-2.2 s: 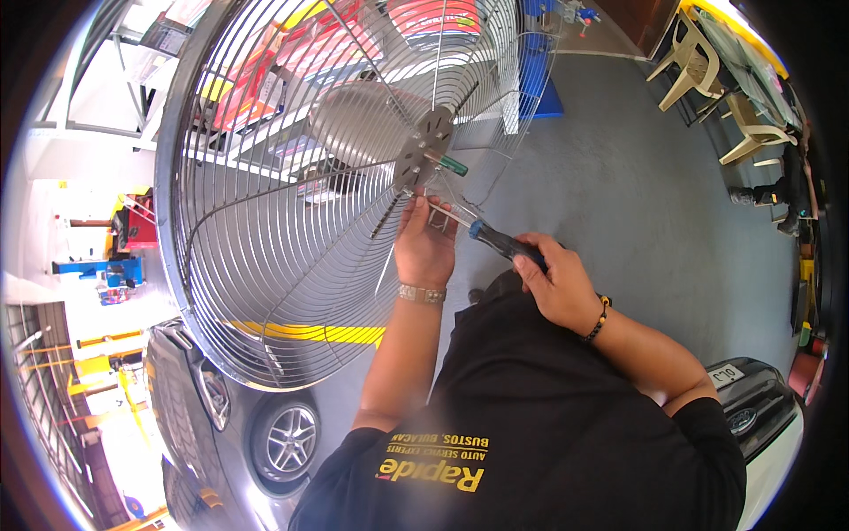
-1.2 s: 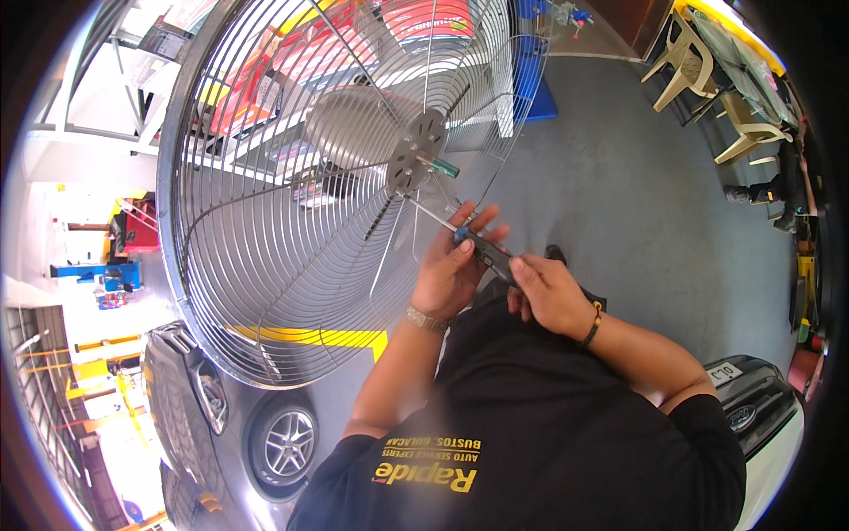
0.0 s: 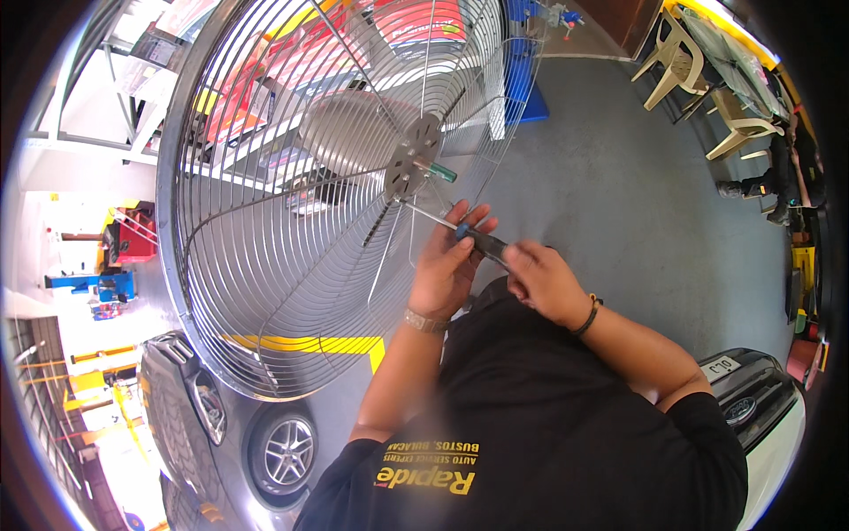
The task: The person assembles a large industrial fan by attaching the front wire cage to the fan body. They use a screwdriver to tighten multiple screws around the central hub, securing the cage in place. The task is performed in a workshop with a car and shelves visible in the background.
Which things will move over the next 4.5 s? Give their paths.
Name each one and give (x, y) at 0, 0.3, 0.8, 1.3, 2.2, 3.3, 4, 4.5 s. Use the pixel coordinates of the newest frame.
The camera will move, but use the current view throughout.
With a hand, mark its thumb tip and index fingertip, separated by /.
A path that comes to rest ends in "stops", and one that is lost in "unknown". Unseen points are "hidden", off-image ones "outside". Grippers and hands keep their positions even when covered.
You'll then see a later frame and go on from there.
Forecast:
black and blue screwdriver: (463, 231) (463, 230) (465, 230) (462, 233) (462, 231) (459, 252) (467, 261) (482, 259)
left hand: (466, 231)/(464, 211) (463, 228)/(459, 209) (465, 232)/(449, 215) (459, 229)/(439, 212) (461, 230)/(462, 209) (457, 257)/(457, 238) (458, 261)/(448, 250) (496, 267)/(469, 253)
right hand: (505, 256)/(505, 258) (508, 256)/(501, 255) (503, 260)/(516, 247) (497, 260)/(499, 264) (498, 255)/(494, 258) outside outside outside

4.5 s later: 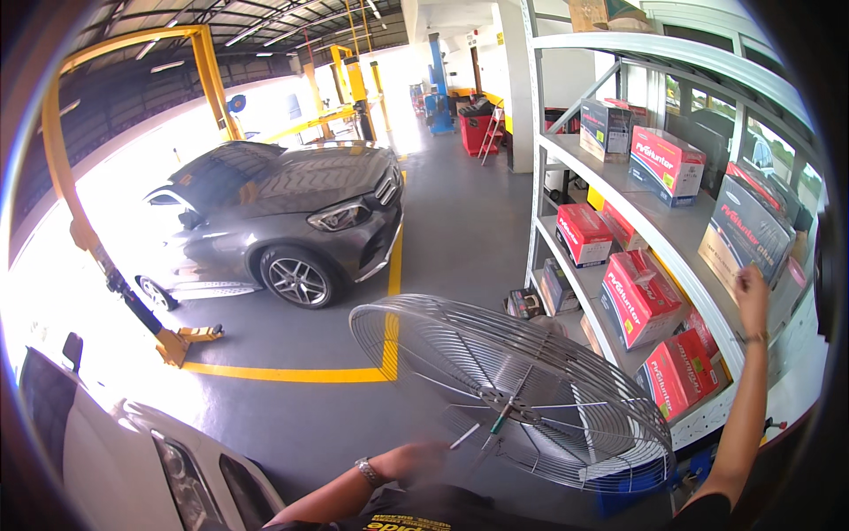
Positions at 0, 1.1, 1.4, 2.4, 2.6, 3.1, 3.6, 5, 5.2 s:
black and blue screwdriver: (443, 454) (414, 476) (420, 483) (499, 465) (500, 464) (508, 468) stops
small metal screw: hidden (470, 474) (479, 477) (534, 418) stops
left hand: (435, 462)/(448, 446) (406, 482)/(430, 474) (414, 488)/(438, 481) (499, 470)/(507, 464) (501, 469)/(509, 463) (505, 475)/(509, 463) (504, 475)/(508, 474) (496, 487)/(504, 484) (493, 466)/(497, 448)
right hand: (744, 284)/(743, 276) (478, 475)/(472, 472) (485, 476)/(479, 474) (538, 422)/(525, 420) stops

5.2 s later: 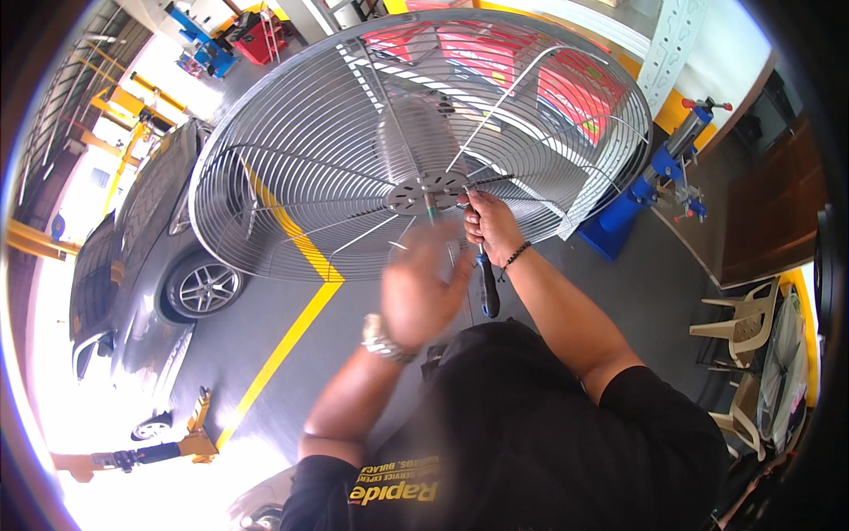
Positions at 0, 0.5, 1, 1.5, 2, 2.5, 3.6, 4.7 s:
black and blue screwdriver: (483, 258) (466, 258) (452, 255) (460, 257) (468, 269) (460, 267) (459, 259) (501, 252)
left hand: (462, 260)/(449, 240) (290, 67)/(255, 94) (290, 69)/(255, 88) (460, 278)/(460, 279) (471, 289)/(478, 288) (464, 276)/(470, 275) (458, 247)/(468, 253) (498, 257)/(505, 254)
right hand: (470, 192)/(461, 204) (460, 191)/(454, 202) (463, 190)/(453, 200) (467, 191)/(456, 200) (469, 190)/(457, 200) (449, 192)/(444, 200) (454, 297)/(469, 277) (519, 300)/(507, 296)

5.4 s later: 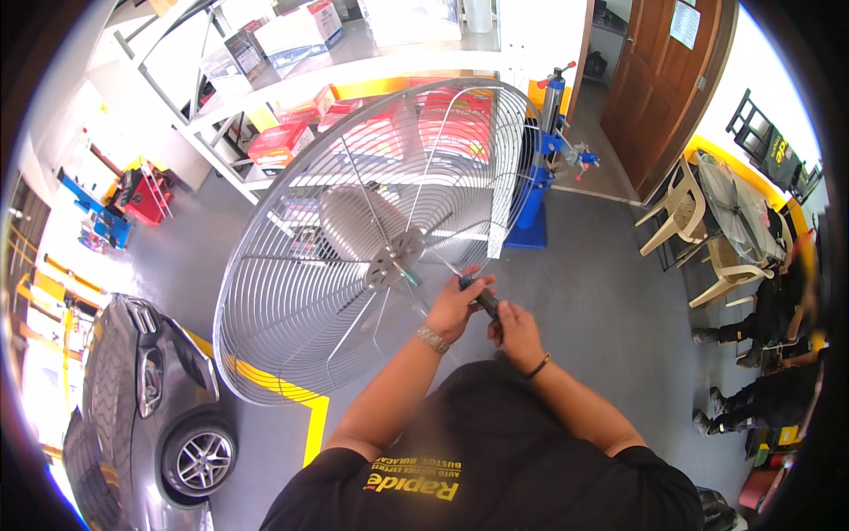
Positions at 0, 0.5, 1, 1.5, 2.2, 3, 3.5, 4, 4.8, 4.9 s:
left hand: (478, 278)/(479, 274) (473, 275)/(472, 273) (474, 274)/(471, 271) (471, 275)/(471, 267) (469, 279)/(474, 269) (467, 277)/(473, 264) (474, 266)/(484, 276) (467, 269)/(473, 292) (454, 259)/(471, 284) (454, 262)/(473, 286)
right hand: (496, 307)/(491, 306) (498, 299)/(488, 304) (493, 303)/(501, 291) (495, 300)/(485, 312) (493, 293)/(490, 295) (483, 302)/(484, 282) (486, 310)/(473, 288) (470, 318)/(458, 309) (474, 307)/(480, 302) (475, 309)/(476, 304)

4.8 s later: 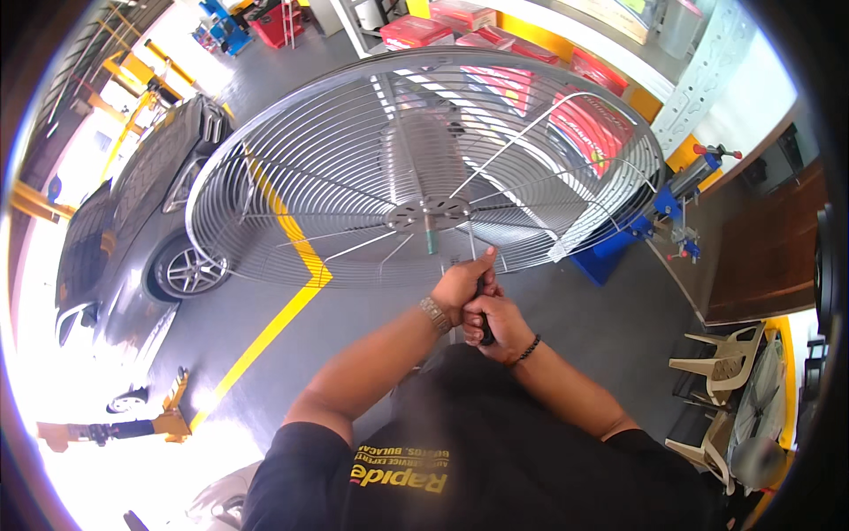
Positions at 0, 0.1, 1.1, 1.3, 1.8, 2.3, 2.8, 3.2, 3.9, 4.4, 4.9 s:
black and blue screwdriver: (479, 272) (474, 275) (410, 285) (410, 282) (408, 278) (411, 275) (407, 276) (410, 280) (455, 289) (456, 287) (447, 286)
left hand: (486, 247)/(485, 281) (483, 250)/(485, 283) (403, 238)/(415, 226) (404, 235)/(418, 224) (402, 261)/(422, 263) (410, 267)/(432, 272) (418, 275)/(417, 273) (423, 278)/(428, 276) (447, 247)/(455, 237) (446, 246)/(455, 239) (446, 286)/(468, 281)
right hand: (468, 305)/(476, 305) (467, 307)/(472, 304) (401, 318)/(422, 298) (400, 317)/(419, 295) (407, 314)/(416, 285) (405, 305)/(429, 286) (400, 310)/(419, 293) (396, 313)/(407, 298) (443, 314)/(464, 298) (446, 314)/(464, 293) (437, 310)/(444, 300)

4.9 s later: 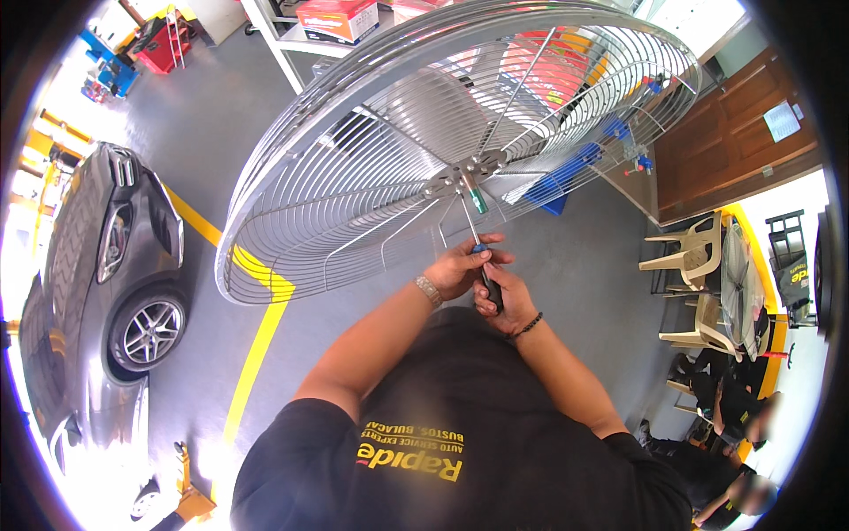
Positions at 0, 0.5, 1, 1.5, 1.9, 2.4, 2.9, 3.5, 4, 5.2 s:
black and blue screwdriver: (480, 248) (483, 254) (476, 250) (467, 242) (462, 247) (505, 264) (503, 241) (507, 229) stops
left hand: (486, 247)/(498, 238) (494, 243)/(505, 248) (493, 236)/(495, 255) (475, 242)/(484, 239) (477, 247)/(479, 240) (498, 246)/(488, 233) (483, 206)/(463, 171) (497, 209)/(504, 181) (523, 235)/(519, 220) (502, 204)/(526, 240)
right hand: (479, 275)/(477, 264) (486, 279)/(500, 254) (475, 277)/(473, 256) (464, 278)/(464, 267) (460, 282)/(465, 279) (515, 292)/(508, 282) (514, 289)/(522, 250) (522, 273)/(525, 246) (522, 274)/(535, 259) (511, 270)/(519, 231)

